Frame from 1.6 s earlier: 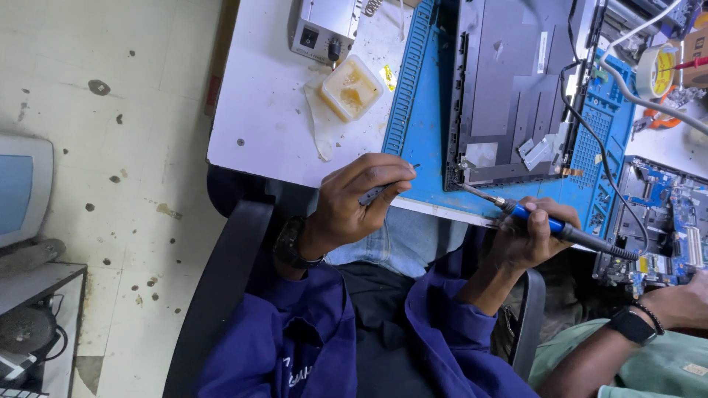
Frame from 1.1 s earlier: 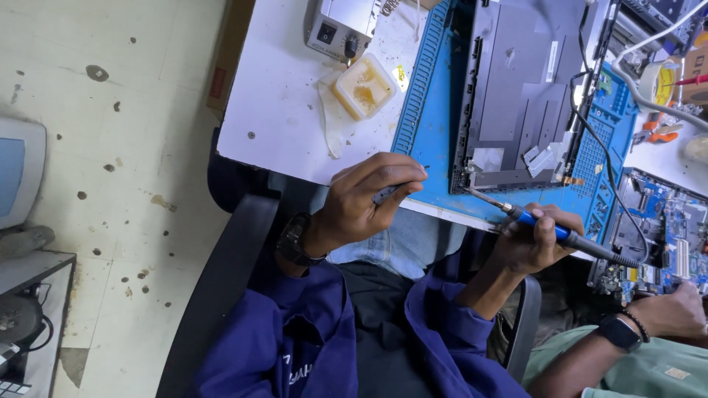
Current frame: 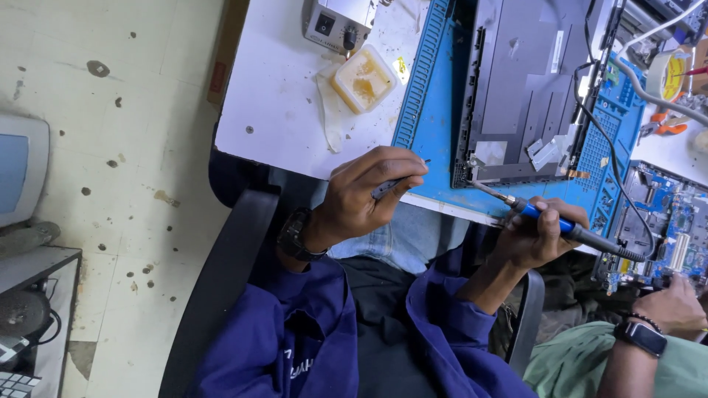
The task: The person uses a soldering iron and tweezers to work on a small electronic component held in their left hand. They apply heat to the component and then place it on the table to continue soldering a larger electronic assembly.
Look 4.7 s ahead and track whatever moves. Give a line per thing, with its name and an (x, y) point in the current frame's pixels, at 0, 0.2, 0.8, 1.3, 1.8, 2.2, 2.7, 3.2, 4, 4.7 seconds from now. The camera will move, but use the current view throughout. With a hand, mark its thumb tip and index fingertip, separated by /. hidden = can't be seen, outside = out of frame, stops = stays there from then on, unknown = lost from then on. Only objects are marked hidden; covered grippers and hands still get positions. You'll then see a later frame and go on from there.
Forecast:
blue-handled soldering iron: (549, 219) (549, 219) (549, 219) (553, 224) (557, 224) (556, 223) (559, 225) (551, 224) (546, 223) (536, 228)
black tweezers: (393, 182) (392, 183) (395, 184) (426, 200) (461, 153) (466, 155) (463, 162) stops
left hand: (420, 181)/(424, 170) (420, 182)/(425, 171) (424, 179)/(432, 172) (458, 199)/(466, 189) (472, 162)/(473, 148) (472, 158)/(478, 154) (480, 175)/(475, 170) (468, 165)/(464, 147) (466, 165)/(460, 150) (468, 166)/(467, 152)
right hand: (549, 207)/(546, 212) (549, 207)/(547, 214) (551, 209)/(548, 213) (559, 213)/(555, 220) (564, 218)/(556, 218) (555, 218)/(552, 215) (556, 221)/(553, 216) (546, 217)/(546, 213) (537, 219)/(536, 212) (525, 226)/(524, 218)

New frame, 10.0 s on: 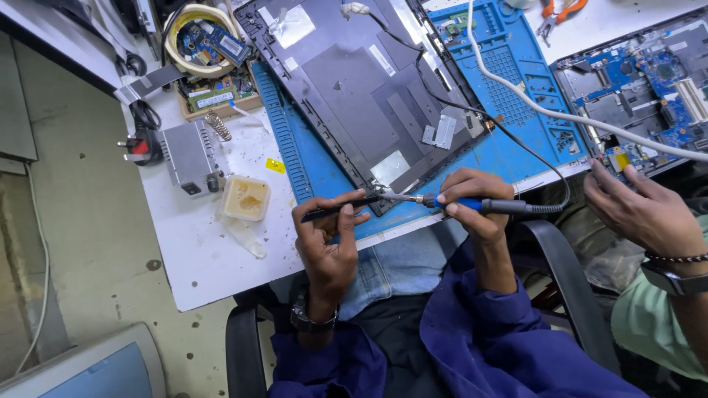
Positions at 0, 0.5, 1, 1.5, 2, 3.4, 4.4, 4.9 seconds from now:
right hand: (446, 204)/(442, 205) (445, 208)/(442, 205) (445, 209)/(441, 209) (447, 210)/(443, 208) (446, 209)/(441, 207) (463, 189)/(455, 195) (458, 200)/(464, 194) (451, 210)/(463, 204)

